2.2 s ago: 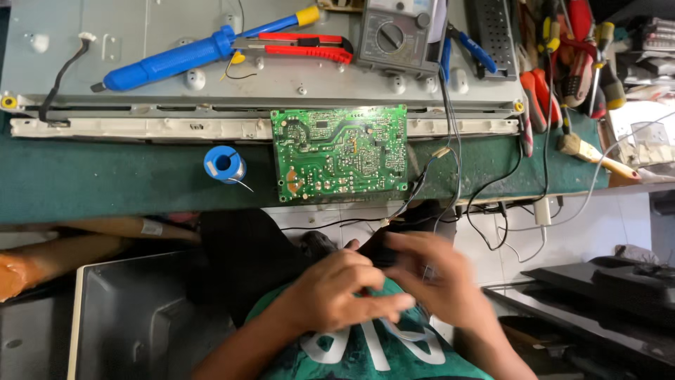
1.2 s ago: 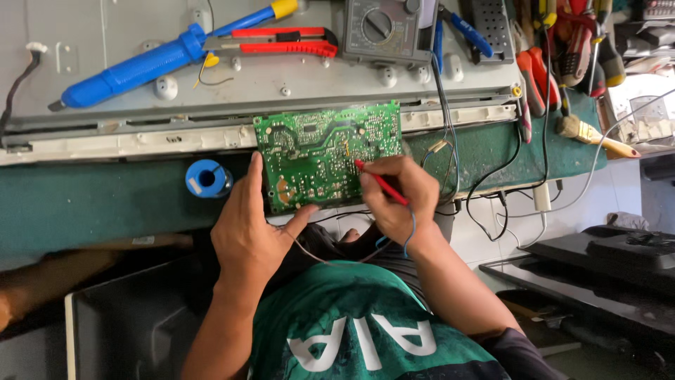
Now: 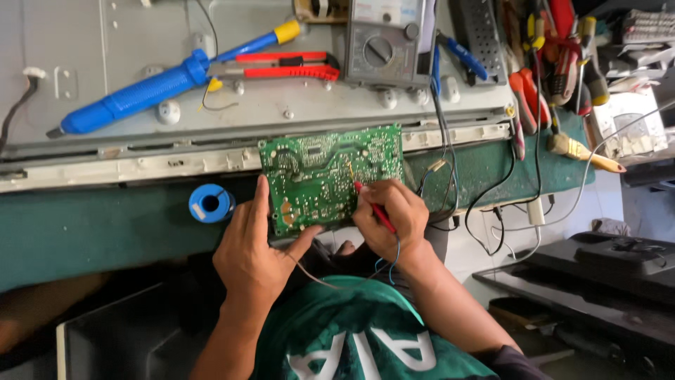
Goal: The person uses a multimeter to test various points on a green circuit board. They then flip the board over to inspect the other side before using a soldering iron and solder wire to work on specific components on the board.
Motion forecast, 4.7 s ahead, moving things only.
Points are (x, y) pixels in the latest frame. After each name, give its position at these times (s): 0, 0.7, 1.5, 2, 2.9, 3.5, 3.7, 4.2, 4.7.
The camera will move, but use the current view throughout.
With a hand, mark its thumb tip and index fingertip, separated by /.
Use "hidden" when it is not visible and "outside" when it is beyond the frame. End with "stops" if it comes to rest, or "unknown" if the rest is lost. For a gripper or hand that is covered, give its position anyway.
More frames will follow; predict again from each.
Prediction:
red multimeter probe: (377, 210) (374, 213) (376, 210) (380, 204) (381, 192) (389, 185) (390, 181) (387, 175) (392, 171)
right hand: (367, 196)/(368, 197) (362, 198)/(364, 202) (366, 194)/(366, 199) (366, 190)/(372, 194) (366, 184)/(368, 185) (369, 176)/(374, 180) (369, 173)/(372, 178) (367, 173)/(367, 173) (371, 169)/(368, 168)

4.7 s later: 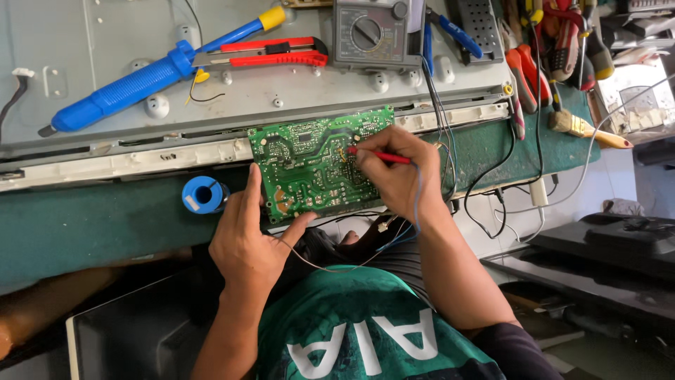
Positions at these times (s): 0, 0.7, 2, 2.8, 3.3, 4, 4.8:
green circuit board: (324, 165) (322, 165) (328, 163) (328, 166) (338, 161) (346, 158) (341, 159)
red multimeter probe: (384, 156) (380, 162) (398, 160) (370, 248) (447, 168) (440, 170) (438, 170)
black multimeter probe: hidden hidden hidden hidden (425, 167) (419, 179) (417, 179)
left hand: (313, 211)/(254, 168) (314, 211)/(252, 170) (314, 212)/(256, 170) (403, 293)/(387, 241) (350, 160)/(338, 161) (342, 153)/(348, 159) (327, 150)/(336, 152)
right hand: (363, 155)/(360, 154) (359, 162)/(360, 160) (375, 153)/(378, 148) (366, 289)/(365, 273) (413, 167)/(424, 163) (404, 172)/(419, 166) (403, 172)/(417, 167)

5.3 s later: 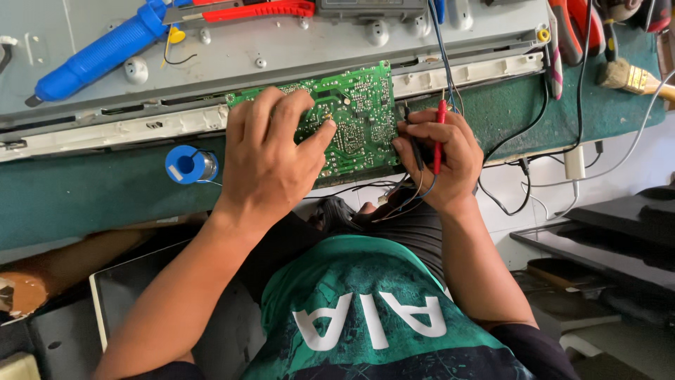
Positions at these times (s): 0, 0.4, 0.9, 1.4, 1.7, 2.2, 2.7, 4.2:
red multimeter probe: (440, 135) (440, 136) (465, 140) (405, 137) (400, 136) (395, 141) (401, 128) (386, 120)
black multimeter probe: (415, 146) (414, 143) (438, 133) (382, 130) (376, 126) (371, 129) (368, 119) (353, 121)
left hand: (312, 130)/(328, 126) (305, 130)/(329, 119) (283, 131)/(272, 90) (316, 180)/(253, 120) stops
right hand: (398, 138)/(413, 133) (398, 137)/(414, 131) (430, 133)/(440, 135) (369, 133)/(376, 140) (368, 131)/(373, 138) (362, 134)/(369, 142) (367, 122)/(376, 129) (350, 123)/(359, 125)

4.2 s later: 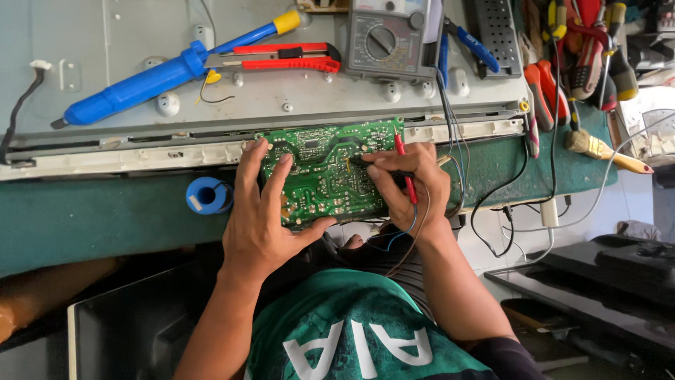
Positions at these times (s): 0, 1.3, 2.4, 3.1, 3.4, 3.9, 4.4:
green circuit board: (331, 172) (328, 171) (348, 169) (362, 168) (355, 167) (356, 167) (352, 172)
red multimeter probe: (405, 168) (411, 164) (458, 182) stops
black multimeter probe: (376, 167) (382, 162) (434, 176) (440, 177) (435, 175) stops
left hand: (333, 215)/(289, 158) (333, 215)/(287, 160) (368, 162)/(350, 161) (368, 165)/(363, 158) (355, 160)/(364, 163) (359, 160)/(364, 166) (354, 169)/(365, 165)
right hand: (372, 168)/(381, 171) (378, 163)/(389, 167) (431, 175)/(437, 175) stops

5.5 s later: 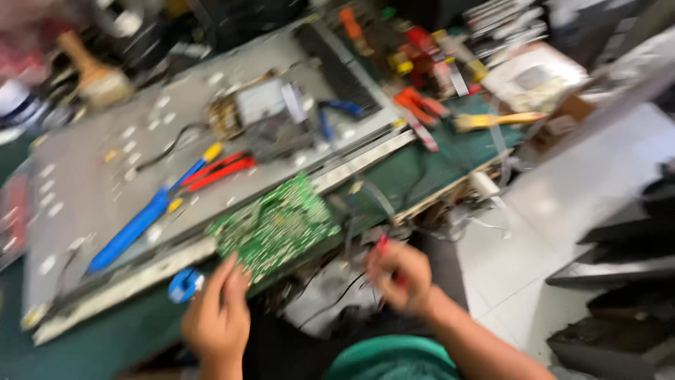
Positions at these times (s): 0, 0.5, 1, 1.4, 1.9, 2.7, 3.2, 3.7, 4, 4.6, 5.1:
red multimeter probe: (390, 262) (377, 317) hidden hidden hidden hidden hidden hidden hidden hidden hidden
pink and white toothbrush: (418, 129) (418, 129) (412, 132) (431, 129) (327, 227) (312, 211) (324, 216) (313, 220) (309, 235) (433, 120) (422, 119)
right hand: (377, 274)/(373, 274) (377, 307)/(359, 308) (415, 141)/(418, 135) (428, 138)/(424, 135) (338, 231)/(338, 224) (322, 224)/(312, 219) (334, 230)/(319, 226) (319, 232)/(309, 226) (318, 249)/(302, 242) (440, 152)/(433, 127) (397, 232)/(392, 237)

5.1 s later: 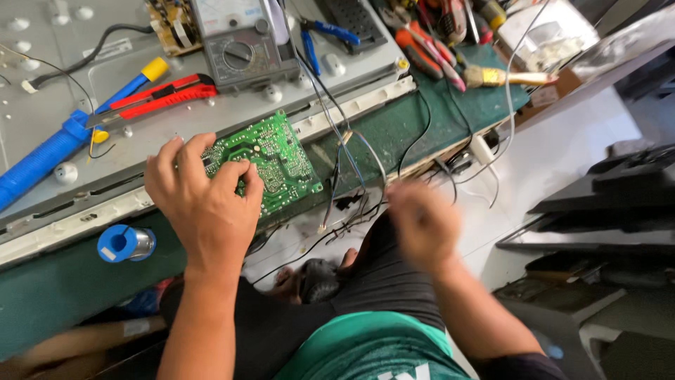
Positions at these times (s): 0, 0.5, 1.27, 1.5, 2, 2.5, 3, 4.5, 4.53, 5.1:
green circuit board: (256, 171) (231, 182) (231, 182) (231, 182) (231, 182) (229, 185) (226, 178) stops
red multimeter probe: hidden hidden hidden (265, 310) (372, 202) (350, 165) (333, 161) (263, 174) stops
left hand: (241, 159)/(242, 178) (254, 194)/(241, 163) (252, 322)/(256, 307) (328, 349)/(330, 329) (234, 262)/(177, 237) (228, 231)/(150, 206) (232, 225)/(154, 196) (242, 220)/(151, 189) stops
right hand: (401, 193)/(392, 198) (338, 237)/(351, 245) (396, 268)/(405, 268) (358, 290)/(330, 259) (362, 202)/(351, 195) (324, 175)/(337, 144) (323, 159)/(316, 143) (248, 167)/(247, 168) stops

